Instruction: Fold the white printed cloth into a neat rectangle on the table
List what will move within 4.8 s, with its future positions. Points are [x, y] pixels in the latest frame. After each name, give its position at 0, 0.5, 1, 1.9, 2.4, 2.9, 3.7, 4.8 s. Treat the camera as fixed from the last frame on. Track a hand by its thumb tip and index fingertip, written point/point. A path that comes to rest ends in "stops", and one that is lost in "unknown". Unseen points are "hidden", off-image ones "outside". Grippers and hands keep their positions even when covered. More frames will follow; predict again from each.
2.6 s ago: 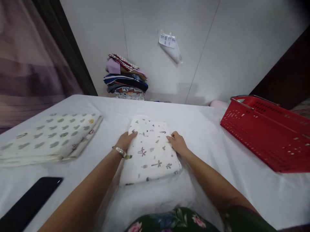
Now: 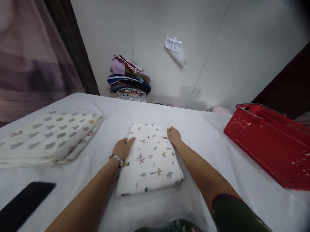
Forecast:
left hand: [134, 138]/[131, 144] [147, 150]/[145, 141] [147, 150]/[146, 140] [153, 166]/[153, 152] [149, 191]/[150, 171] [135, 196]/[139, 183] [181, 184]/[178, 183] [185, 179]/[187, 181]
right hand: [168, 129]/[169, 132] [162, 129]/[164, 122] [153, 134]/[158, 126] [155, 153]/[158, 141] [178, 157]/[175, 150] [188, 183]/[184, 176] [186, 180]/[186, 174] [189, 180]/[188, 172]

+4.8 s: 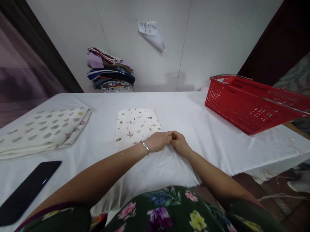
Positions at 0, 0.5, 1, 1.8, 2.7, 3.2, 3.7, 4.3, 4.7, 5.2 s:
left hand: [166, 141]/[169, 142] [166, 138]/[167, 139] [163, 151]/[164, 137] [135, 141]/[132, 131] [133, 142]/[132, 132] [133, 142]/[132, 132] [132, 141]/[131, 132] [127, 127]/[123, 122] [122, 129]/[116, 130] [127, 132]/[126, 134]
right hand: [169, 140]/[168, 136] [166, 143]/[165, 134] [167, 139]/[164, 133] [141, 136]/[142, 123] [140, 116]/[144, 110] unknown

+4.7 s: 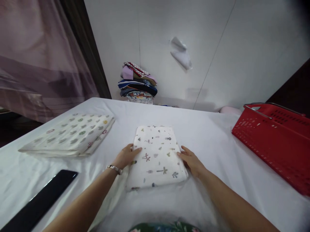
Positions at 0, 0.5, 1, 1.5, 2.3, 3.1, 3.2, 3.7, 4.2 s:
folded white cloth with palm tree print: [156, 155] [162, 161] [169, 161] [169, 160] [177, 158] stops
left hand: [141, 147]/[134, 145] [147, 154]/[144, 153] [152, 159]/[150, 156] [148, 141]/[144, 141] [151, 144]/[147, 140] [167, 130]/[163, 131] [167, 131]/[163, 131] [164, 129]/[162, 129] [166, 128]/[163, 131]
right hand: [178, 152]/[181, 146] [182, 155]/[179, 152] [190, 150]/[189, 143] [197, 160]/[196, 152] [204, 152]/[207, 145] stops

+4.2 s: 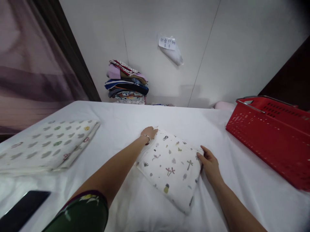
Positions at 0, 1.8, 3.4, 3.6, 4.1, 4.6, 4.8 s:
left hand: [157, 130]/[154, 133] [147, 142]/[143, 143] [149, 150]/[149, 146] [150, 153]/[149, 149] [139, 168]/[135, 161] [138, 179]/[131, 180] [135, 174]/[130, 181]
right hand: [198, 153]/[200, 146] [197, 178]/[192, 177] [206, 172]/[201, 160] [203, 170]/[202, 157] [208, 189]/[208, 175] [206, 199]/[210, 183] [204, 198]/[208, 181]

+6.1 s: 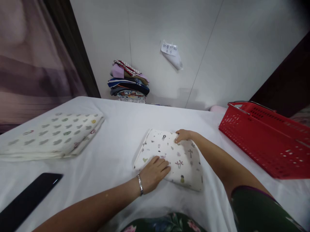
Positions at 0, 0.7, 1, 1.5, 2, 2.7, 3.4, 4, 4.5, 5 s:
folded white cloth with palm tree print: [170, 157] [170, 156] [170, 156] [168, 156] [163, 158] [163, 159] [165, 159] [165, 160] [162, 161] [162, 161]
left hand: [163, 171]/[171, 169] [164, 170]/[171, 165] [164, 170]/[171, 165] [158, 162]/[165, 160] [139, 155]/[146, 152] [142, 152]/[145, 149] [137, 138]/[135, 136] [136, 139]/[134, 141] [135, 140]/[132, 141] [134, 139]/[132, 142]
right hand: [177, 143]/[175, 138] [174, 139]/[172, 137] [174, 139]/[173, 136] [174, 142]/[173, 139] [173, 141]/[173, 139] [173, 139]/[173, 139] [172, 135]/[172, 138] [171, 137]/[174, 142] [154, 131]/[151, 131] [153, 129]/[151, 131]

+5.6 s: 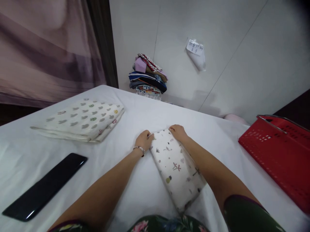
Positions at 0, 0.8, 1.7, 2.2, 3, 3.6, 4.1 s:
folded white cloth with palm tree print: [178, 164] [178, 161] [177, 161] [179, 160] [182, 162] [178, 155] [178, 156]
left hand: [153, 135]/[150, 138] [153, 134]/[150, 138] [153, 134]/[150, 138] [153, 134]/[151, 137] [165, 162]/[164, 155] [179, 195]/[192, 193] [177, 198]/[191, 191]
right hand: [170, 129]/[169, 130] [176, 128]/[176, 127] [178, 128]/[180, 125] [179, 135]/[178, 130] [209, 197]/[202, 189] [215, 178]/[208, 165] [216, 169]/[212, 162]

